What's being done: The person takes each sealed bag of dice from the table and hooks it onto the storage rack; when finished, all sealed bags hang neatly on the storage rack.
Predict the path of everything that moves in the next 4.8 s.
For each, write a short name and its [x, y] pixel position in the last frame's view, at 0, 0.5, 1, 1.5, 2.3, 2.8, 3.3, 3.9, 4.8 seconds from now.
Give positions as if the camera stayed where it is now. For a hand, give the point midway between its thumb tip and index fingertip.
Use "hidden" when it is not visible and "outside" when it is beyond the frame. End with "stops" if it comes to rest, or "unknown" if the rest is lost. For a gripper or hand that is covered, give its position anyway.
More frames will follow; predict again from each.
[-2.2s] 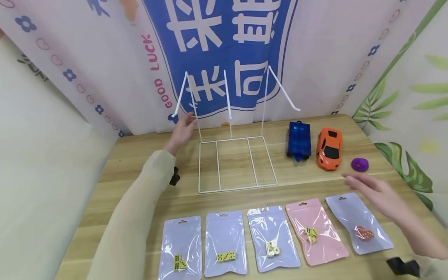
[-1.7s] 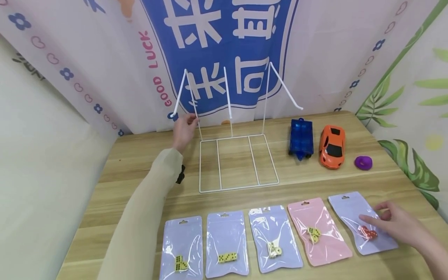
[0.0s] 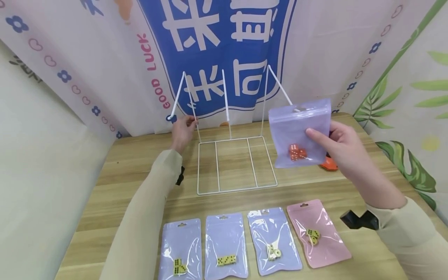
lavender bag of red dice: [300, 135] [297, 135] [286, 120] [281, 111] stops
pink bag of yellow dice: [318, 233] [318, 233] [318, 233] [318, 233] [321, 224] [292, 184] [237, 148] [230, 147] [229, 120]
right hand: [299, 132] [296, 130] [286, 114] [291, 142] [316, 214] [298, 182] [248, 146] [240, 145] [239, 129]

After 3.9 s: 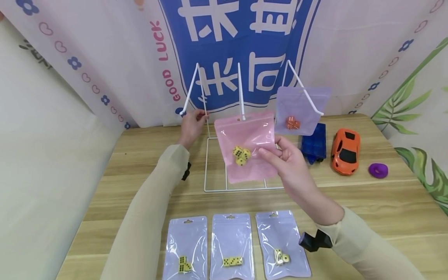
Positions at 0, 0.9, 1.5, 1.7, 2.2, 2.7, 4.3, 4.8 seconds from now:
pink bag of yellow dice: [247, 148] [245, 118] stops
lavender bag of yellow dice: [282, 244] [282, 244] [282, 244] [282, 244] [290, 250] [292, 250] [189, 140] [198, 118]
right hand: [254, 145] [253, 127] [285, 228] [279, 231] [281, 236] [284, 233] [201, 128] [207, 110]

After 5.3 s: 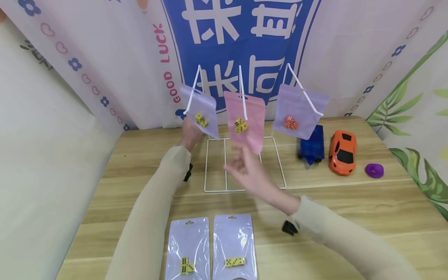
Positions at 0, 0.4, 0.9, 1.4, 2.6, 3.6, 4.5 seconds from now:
lavender bag of yellow dice: [234, 247] [234, 247] [236, 246] [234, 242] [318, 143] [309, 121] [309, 121]
right hand: [221, 160] [244, 213] [240, 223] [239, 223] [325, 127] unknown

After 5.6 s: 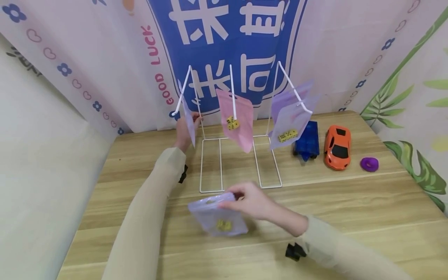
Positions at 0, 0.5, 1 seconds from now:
lavender bag of yellow dice: [218, 215] [236, 157] [236, 145]
right hand: [214, 202] [241, 139] [240, 125]

